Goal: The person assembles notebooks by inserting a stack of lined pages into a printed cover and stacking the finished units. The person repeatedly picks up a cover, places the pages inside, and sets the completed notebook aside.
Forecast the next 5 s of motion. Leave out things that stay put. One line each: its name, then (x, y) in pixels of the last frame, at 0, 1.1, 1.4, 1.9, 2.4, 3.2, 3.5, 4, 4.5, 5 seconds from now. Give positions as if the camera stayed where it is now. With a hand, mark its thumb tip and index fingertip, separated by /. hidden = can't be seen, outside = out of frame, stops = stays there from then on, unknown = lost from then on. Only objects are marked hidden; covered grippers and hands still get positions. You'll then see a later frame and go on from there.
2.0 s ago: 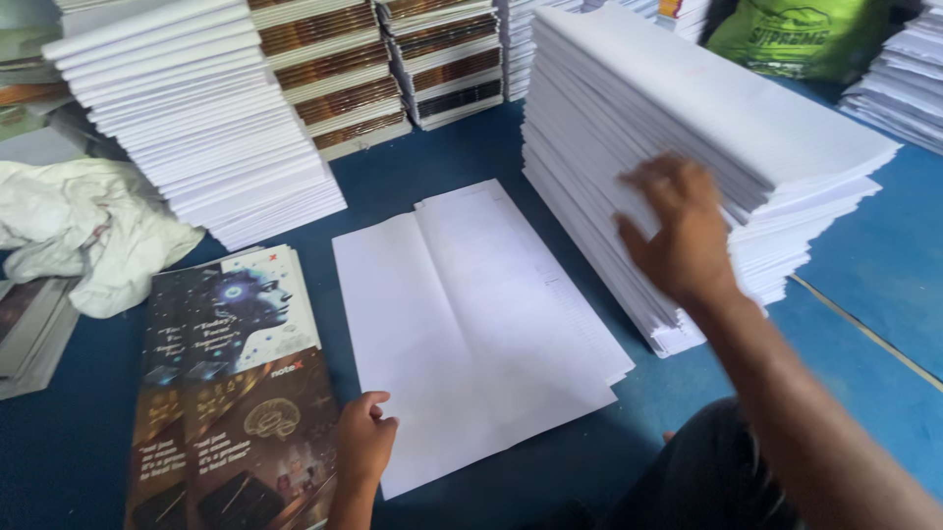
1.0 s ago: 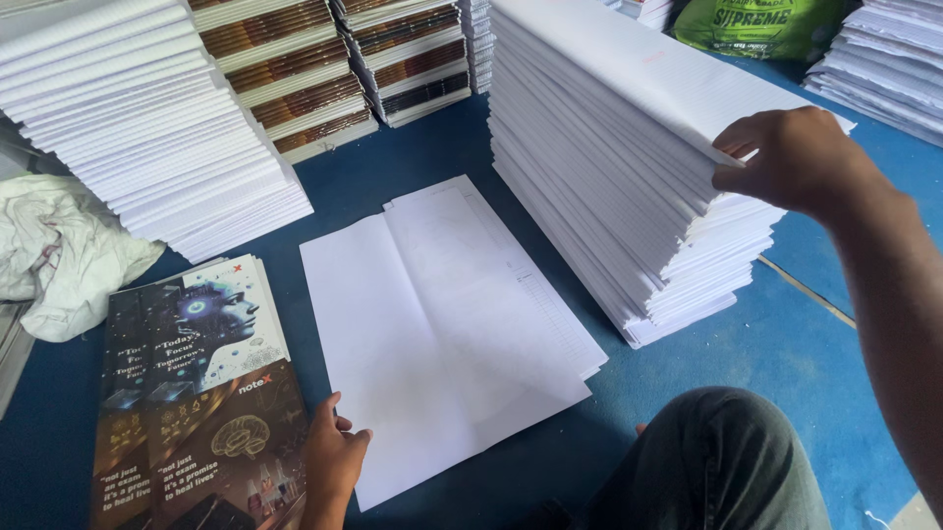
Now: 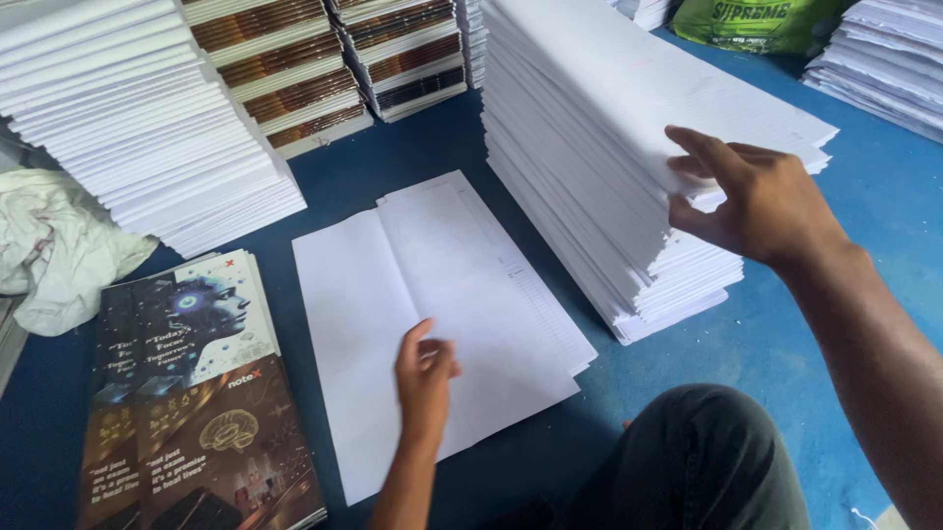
folded bundle of lined pages: (634, 81) (688, 83) (667, 105) (600, 161) (509, 209) (436, 271) (458, 299) stops
left hand: (451, 343)/(437, 324) (625, 166)/(629, 173) (575, 201)/(578, 205) (514, 266)/(511, 255) (463, 346)/(458, 322) (444, 379)/(452, 389) (460, 390)/(460, 402) (419, 391)/(414, 392) (369, 416)/(327, 421) (370, 417)/(324, 422)
right hand: (674, 201)/(672, 129) (756, 179)/(776, 167) (731, 191)/(718, 208) (632, 189)/(631, 194) (545, 234)/(553, 219) (487, 284)/(490, 266) (500, 310)/(523, 295) (509, 316)/(527, 303) stops

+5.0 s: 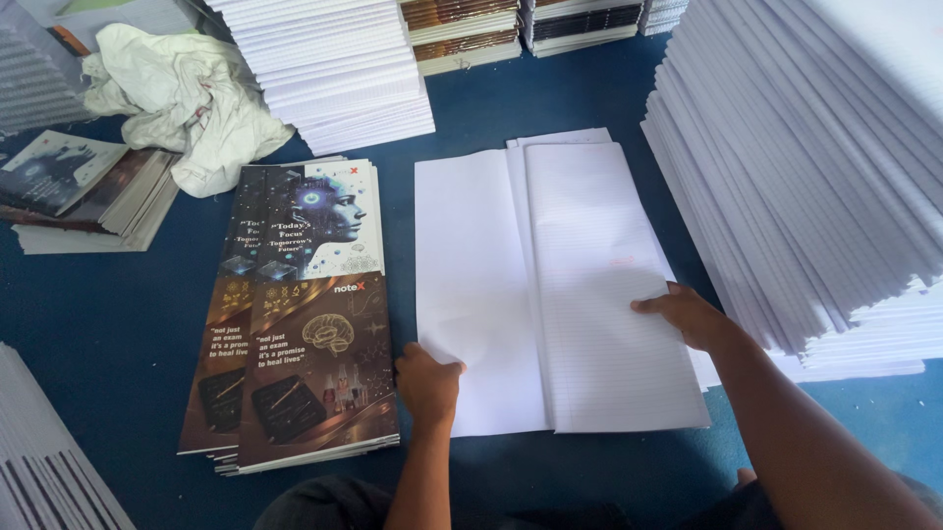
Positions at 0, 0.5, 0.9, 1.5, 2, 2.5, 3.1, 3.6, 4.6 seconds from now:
left hand: (464, 364)/(418, 355) (464, 366)/(416, 353) (461, 364)/(418, 354) (443, 344)/(429, 351) (441, 337)/(439, 356) (440, 337)/(436, 344) (432, 347)/(422, 342) (438, 343)/(435, 348) (461, 347)/(441, 316)

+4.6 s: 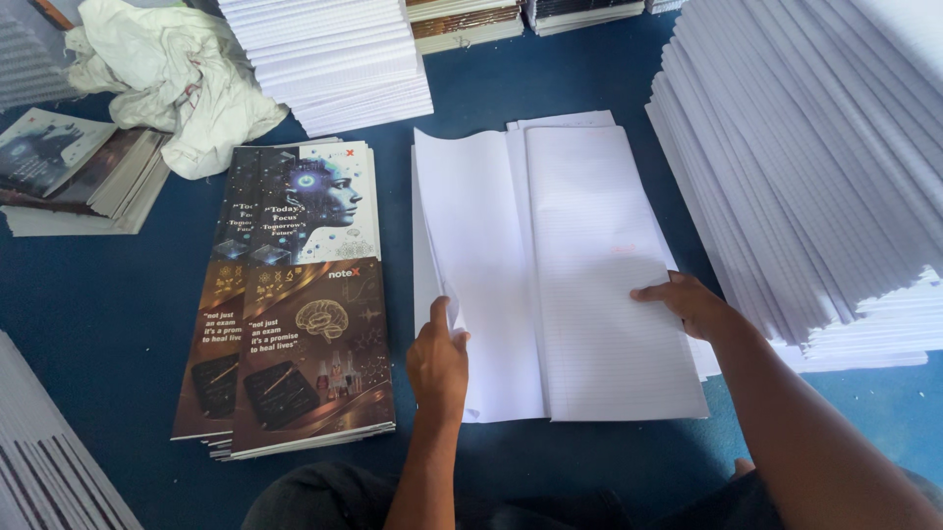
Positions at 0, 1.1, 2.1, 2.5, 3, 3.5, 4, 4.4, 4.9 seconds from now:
folded bundle of lined pages: (606, 264) (610, 262) (633, 246) hidden hidden hidden hidden hidden hidden
white index sheet: (513, 269) (513, 270) (579, 258) (580, 268) (563, 258) (560, 258) stops
left hand: (462, 334)/(442, 304) (466, 325)/(452, 337) (546, 321)/(540, 301) (516, 293)/(496, 286) (497, 291)/(487, 273) (493, 289)/(487, 269) (489, 287)/(483, 267) (487, 286)/(481, 267) (487, 283)/(498, 274)
right hand: (631, 295)/(648, 286) (633, 268)/(645, 258) (625, 259)/(622, 248) (612, 250)/(611, 244) (592, 258)/(589, 234) (594, 253)/(592, 236) (593, 258)/(590, 239) stops

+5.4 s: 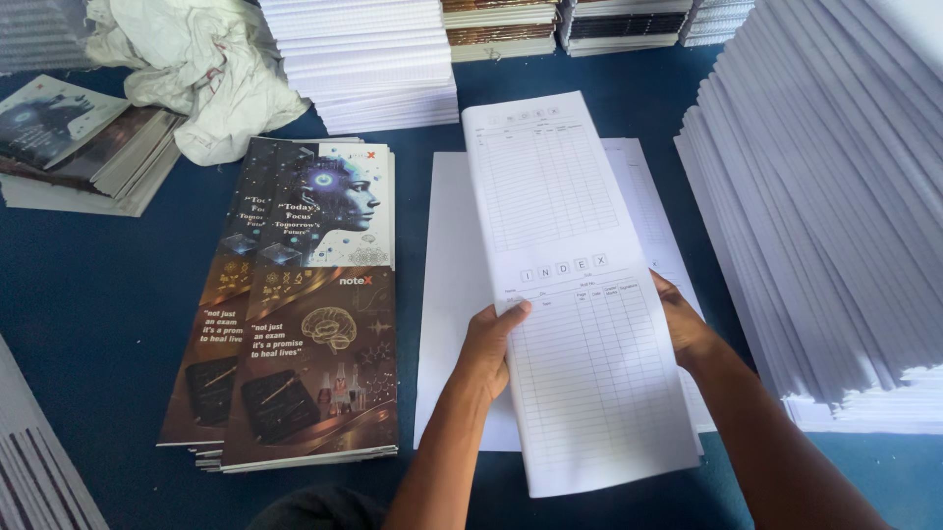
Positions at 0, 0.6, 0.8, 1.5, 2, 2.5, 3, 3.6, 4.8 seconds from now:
white index sheet: (572, 286) (565, 318) (563, 316) (565, 313) (562, 316) (575, 293) (576, 295) stops
left hand: (526, 305)/(532, 304) (523, 331)/(526, 333) (521, 331)/(524, 332) (518, 328)/(520, 329) (517, 329)/(520, 329) (541, 350)/(536, 344) (542, 356)/(540, 348) (539, 355)/(542, 345) (409, 335)/(357, 293)
right hand: (611, 294)/(609, 277) (590, 319)/(580, 305) (594, 314)/(595, 305) (620, 278)/(612, 301) (587, 316)/(592, 313) (603, 297)/(612, 296) (596, 323)/(610, 311) (595, 319)/(601, 302) (603, 327)/(609, 310)

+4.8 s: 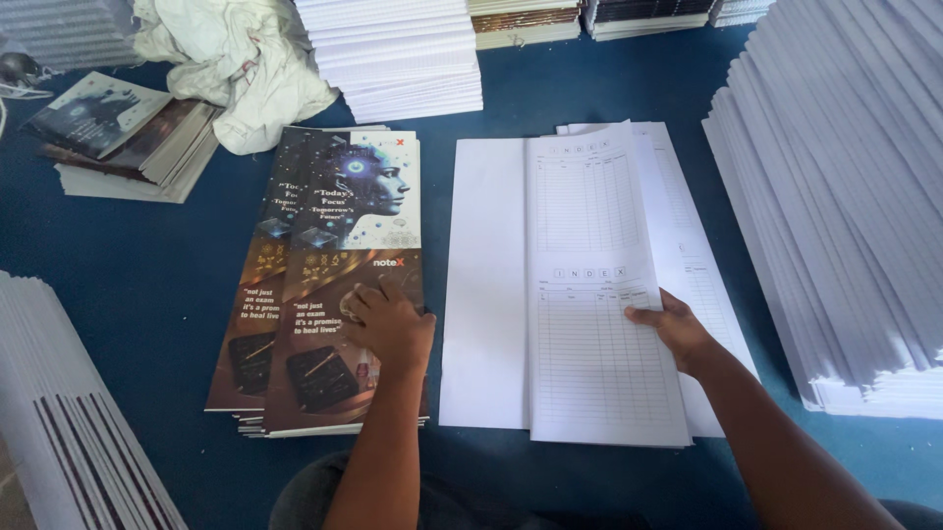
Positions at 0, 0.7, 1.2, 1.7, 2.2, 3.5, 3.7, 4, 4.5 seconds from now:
white index sheet: (597, 284) (598, 281) (626, 265) (685, 233) (629, 255) hidden hidden hidden hidden
printed noteX notebook cover: (351, 262) (413, 247) (497, 256) (501, 264) (512, 257) (556, 259) (555, 257) (555, 254) (559, 250)
left hand: (430, 318)/(379, 277) (468, 266)/(455, 263) (543, 280)/(536, 283) (549, 289)/(545, 296) (566, 282)/(558, 284) (491, 287)/(485, 267) (491, 287)/(485, 265) (491, 285)/(489, 260) (493, 284)/(488, 256)
right hand: (624, 311)/(629, 295) (626, 308)/(629, 292) (657, 291)/(662, 269) (718, 266)/(723, 239) (653, 281)/(656, 257) (612, 292)/(606, 270) (610, 291)/(605, 271) (609, 295)/(604, 271) (614, 287)/(610, 268)

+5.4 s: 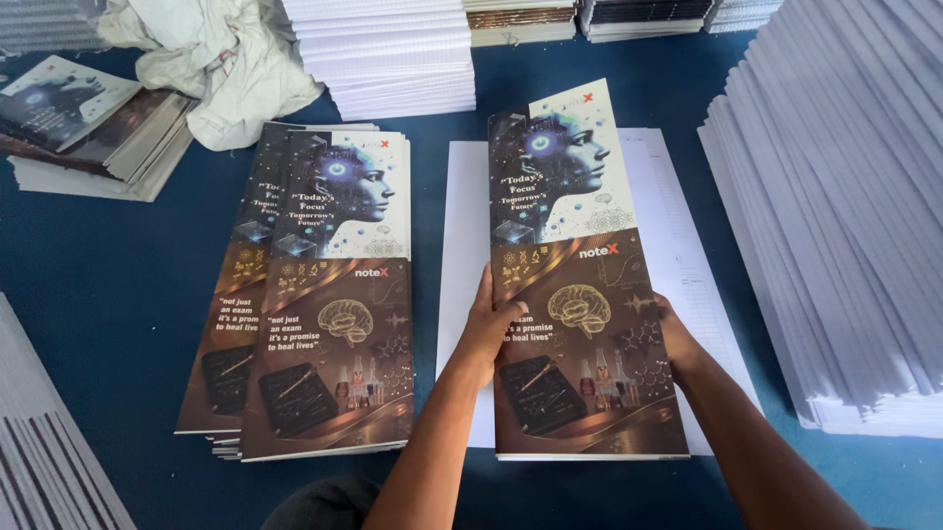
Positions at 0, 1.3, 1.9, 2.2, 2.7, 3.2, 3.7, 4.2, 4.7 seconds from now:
printed noteX notebook cover: (572, 258) (562, 277) (561, 277) (557, 286) (528, 262) (284, 276) outside outside outside
left hand: (523, 308)/(491, 262) (521, 318)/(519, 304) (528, 338)/(517, 302) (528, 346)/(524, 313) (488, 333)/(476, 287) (246, 377)/(237, 315) outside outside outside
right hand: (618, 321)/(610, 308) (624, 282)/(605, 303) (597, 322)/(600, 314) (589, 328)/(592, 319) (562, 316)/(568, 305) (343, 328)/(348, 306) (9, 464)/(6, 436) outside outside

